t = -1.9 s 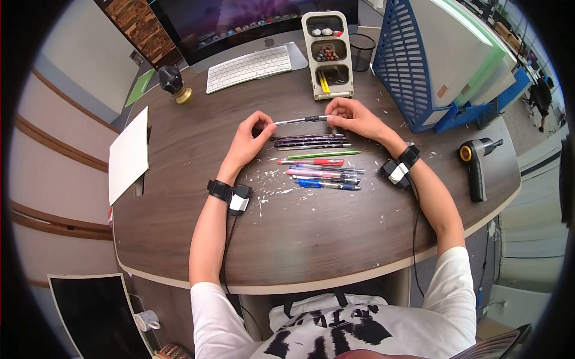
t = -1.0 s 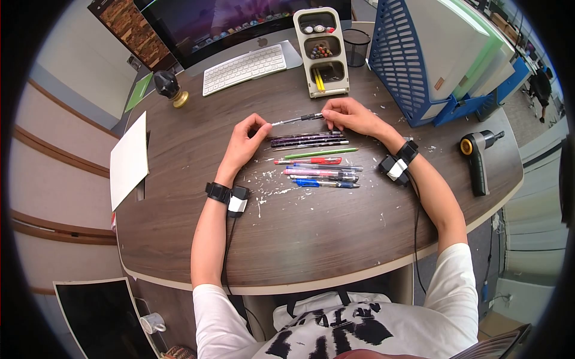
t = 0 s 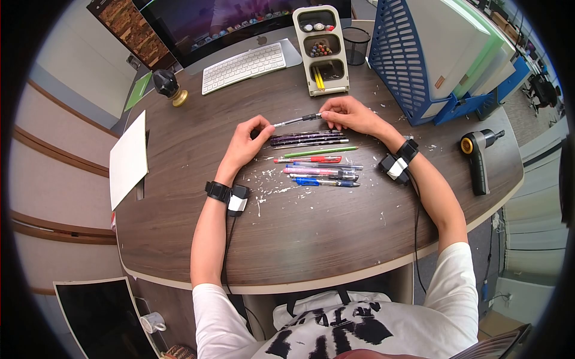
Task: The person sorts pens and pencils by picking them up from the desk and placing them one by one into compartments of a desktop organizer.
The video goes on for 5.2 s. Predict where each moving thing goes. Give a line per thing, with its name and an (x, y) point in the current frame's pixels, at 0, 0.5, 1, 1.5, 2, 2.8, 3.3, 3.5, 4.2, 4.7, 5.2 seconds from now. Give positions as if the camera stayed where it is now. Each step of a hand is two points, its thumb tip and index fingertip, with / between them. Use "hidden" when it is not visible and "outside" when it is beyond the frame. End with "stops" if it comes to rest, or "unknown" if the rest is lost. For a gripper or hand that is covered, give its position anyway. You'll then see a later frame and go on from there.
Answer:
black and clear gel pen: (298, 119) (297, 118) (310, 83) (332, 18) hidden hidden hidden hidden hidden hidden hidden
left hand: (273, 129)/(267, 134) (267, 122)/(259, 135) (252, 114)/(266, 130) (255, 116)/(266, 133) (261, 119)/(266, 134) (272, 125)/(269, 130) stops
right hand: (322, 115)/(322, 120) (321, 116)/(322, 115) (341, 82)/(340, 72) (347, 20)/(343, 10) (328, 26)/(327, 13) outside outside outside (369, 312)/(316, 299) (383, 293)/(364, 289) unknown

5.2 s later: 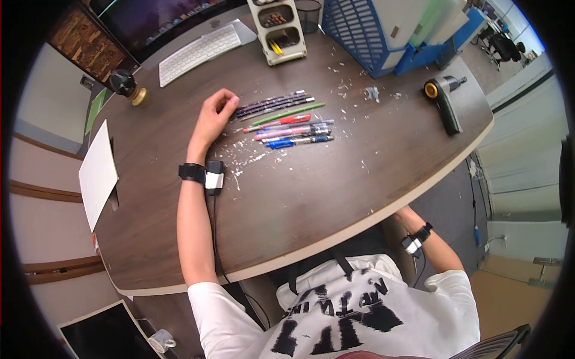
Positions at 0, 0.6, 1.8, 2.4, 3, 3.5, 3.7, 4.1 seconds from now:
dark pencil with silver pattern: (270, 100) (270, 100) (270, 100) (270, 100) (270, 100) (269, 93) (265, 89) (263, 87)
left hand: (237, 99)/(235, 103) (237, 99)/(235, 104) (237, 99)/(234, 104) (236, 98)/(233, 102) (241, 107)/(237, 104) (243, 106)/(237, 106) (235, 95)/(232, 102) (228, 91)/(222, 112)

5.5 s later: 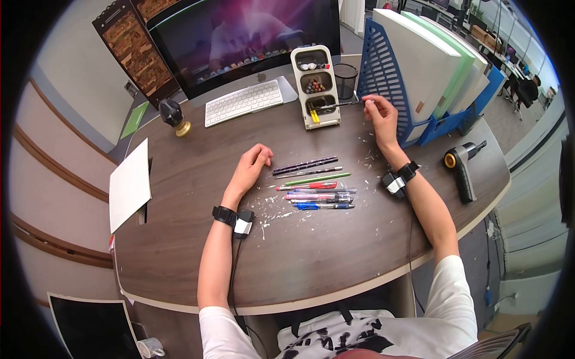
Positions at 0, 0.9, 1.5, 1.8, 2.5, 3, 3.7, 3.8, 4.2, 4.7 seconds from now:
dark pencil with silver pattern: (340, 105) (321, 111) hidden hidden hidden hidden hidden hidden hidden hidden
purple patterned pencil: (305, 163) (305, 163) (305, 163) (306, 163) (300, 154) (301, 148) (302, 148) (302, 149) (301, 150) (316, 126)
left hand: (267, 148)/(271, 157) (274, 156)/(271, 157) (280, 169)/(278, 163) (281, 172)/(277, 167) (274, 157)/(271, 163) (273, 155)/(269, 157) (273, 156)/(270, 160) (273, 154)/(270, 162) (272, 153)/(269, 162) (275, 157)/(272, 155)
right hand: (366, 101)/(362, 97) (331, 126)/(327, 113) (335, 131)/(330, 121) (330, 162)/(328, 153) (326, 148)/(329, 151) (327, 144)/(328, 145) (329, 138)/(331, 146) (329, 137)/(332, 148) (328, 139)/(332, 150) (347, 119)/(345, 120)

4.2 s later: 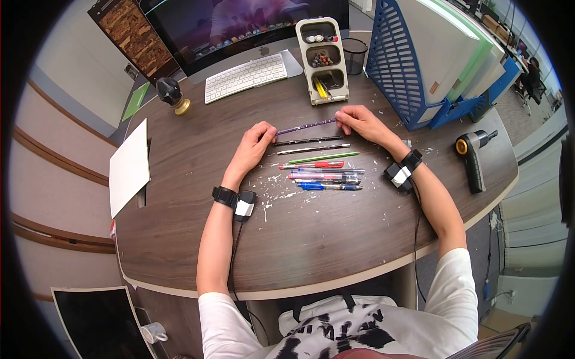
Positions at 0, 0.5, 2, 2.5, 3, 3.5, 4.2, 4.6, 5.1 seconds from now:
purple patterned pencil: (306, 127) (323, 101) hidden hidden hidden hidden hidden hidden hidden
black patterned pencil: (308, 141) (308, 141) (309, 124) (308, 123) (308, 123) (307, 124) (308, 124) (309, 119) (342, 78)
right hand: (336, 115)/(340, 128) (357, 96)/(354, 96) (334, 122)/(336, 122) (337, 117)/(335, 116) (337, 117)/(335, 117) (338, 113)/(339, 125) (337, 114)/(337, 122) (342, 109)/(338, 115) (373, 85)/(367, 85)

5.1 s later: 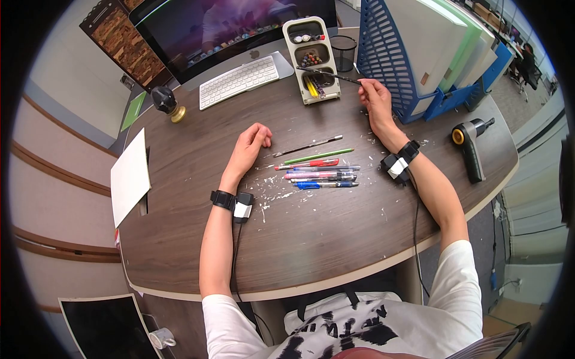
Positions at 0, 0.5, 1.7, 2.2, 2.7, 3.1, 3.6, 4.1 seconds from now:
black patterned pencil: (330, 75) (343, 77) (329, 86) hidden hidden hidden hidden hidden
dark brown and white pencil: (308, 146) (308, 146) (308, 146) (311, 146) (300, 131) stops
left hand: (265, 128)/(269, 138) (269, 130)/(270, 138) (279, 149)/(278, 144) (282, 158)/(277, 150) (274, 135)/(268, 143) (272, 133)/(268, 149) (277, 143)/(271, 142) (273, 137)/(270, 143)
right hand: (363, 81)/(358, 81) (370, 79)/(367, 81) (340, 98)/(336, 84) (337, 106)/(335, 102) (326, 125)/(330, 126) (327, 116)/(334, 129) (328, 120)/(328, 118) (327, 117)/(330, 124)

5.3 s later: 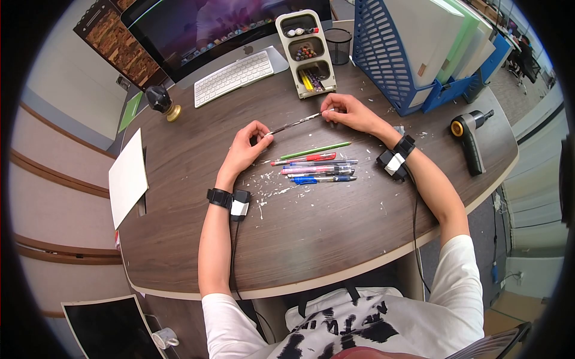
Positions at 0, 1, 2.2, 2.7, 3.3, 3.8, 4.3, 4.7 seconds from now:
dark brown and white pencil: (296, 123) (297, 121) (335, 76) (343, 73) (329, 78) hidden hidden hidden
left hand: (272, 138)/(267, 137) (271, 136)/(268, 133) (265, 128)/(268, 135) (267, 129)/(268, 135) (268, 130)/(268, 135) (270, 136)/(269, 136) (275, 146)/(272, 141) (277, 148)/(274, 141)
right hand: (323, 115)/(324, 114) (324, 108)/(324, 115) (366, 72)/(366, 83) (363, 71)/(367, 76) (342, 87)/(343, 80) (338, 91)/(335, 81) (331, 116)/(332, 113) (330, 145)/(331, 136)

